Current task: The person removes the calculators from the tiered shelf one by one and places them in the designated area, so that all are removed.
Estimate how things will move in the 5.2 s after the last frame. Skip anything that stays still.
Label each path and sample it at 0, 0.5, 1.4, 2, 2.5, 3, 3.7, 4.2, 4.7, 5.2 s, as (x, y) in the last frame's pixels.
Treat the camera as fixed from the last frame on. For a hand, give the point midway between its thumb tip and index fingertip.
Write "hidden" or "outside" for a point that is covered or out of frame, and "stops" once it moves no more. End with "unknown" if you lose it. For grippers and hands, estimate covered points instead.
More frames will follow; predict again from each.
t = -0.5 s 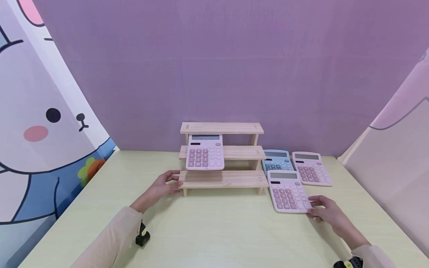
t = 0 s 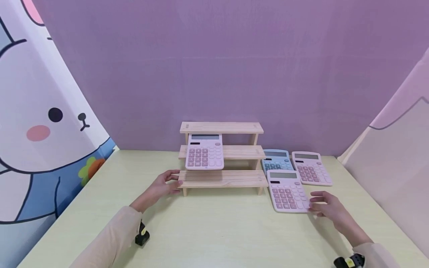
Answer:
right hand: (310, 201) (300, 193) (271, 182) (255, 177) (242, 174) (231, 171) (220, 165) stops

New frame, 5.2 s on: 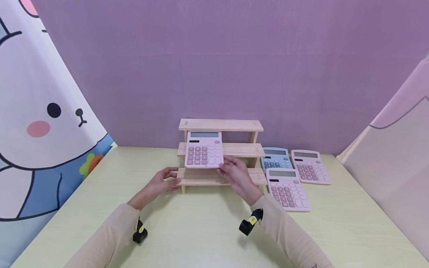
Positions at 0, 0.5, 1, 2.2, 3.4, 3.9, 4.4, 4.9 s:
pink calculator: (204, 150) (204, 151) (204, 151) (213, 152) (236, 155) (245, 154) (254, 155) (263, 156)
right hand: (219, 161) (219, 162) (220, 163) (229, 166) (254, 170) (263, 170) (271, 171) (280, 173)

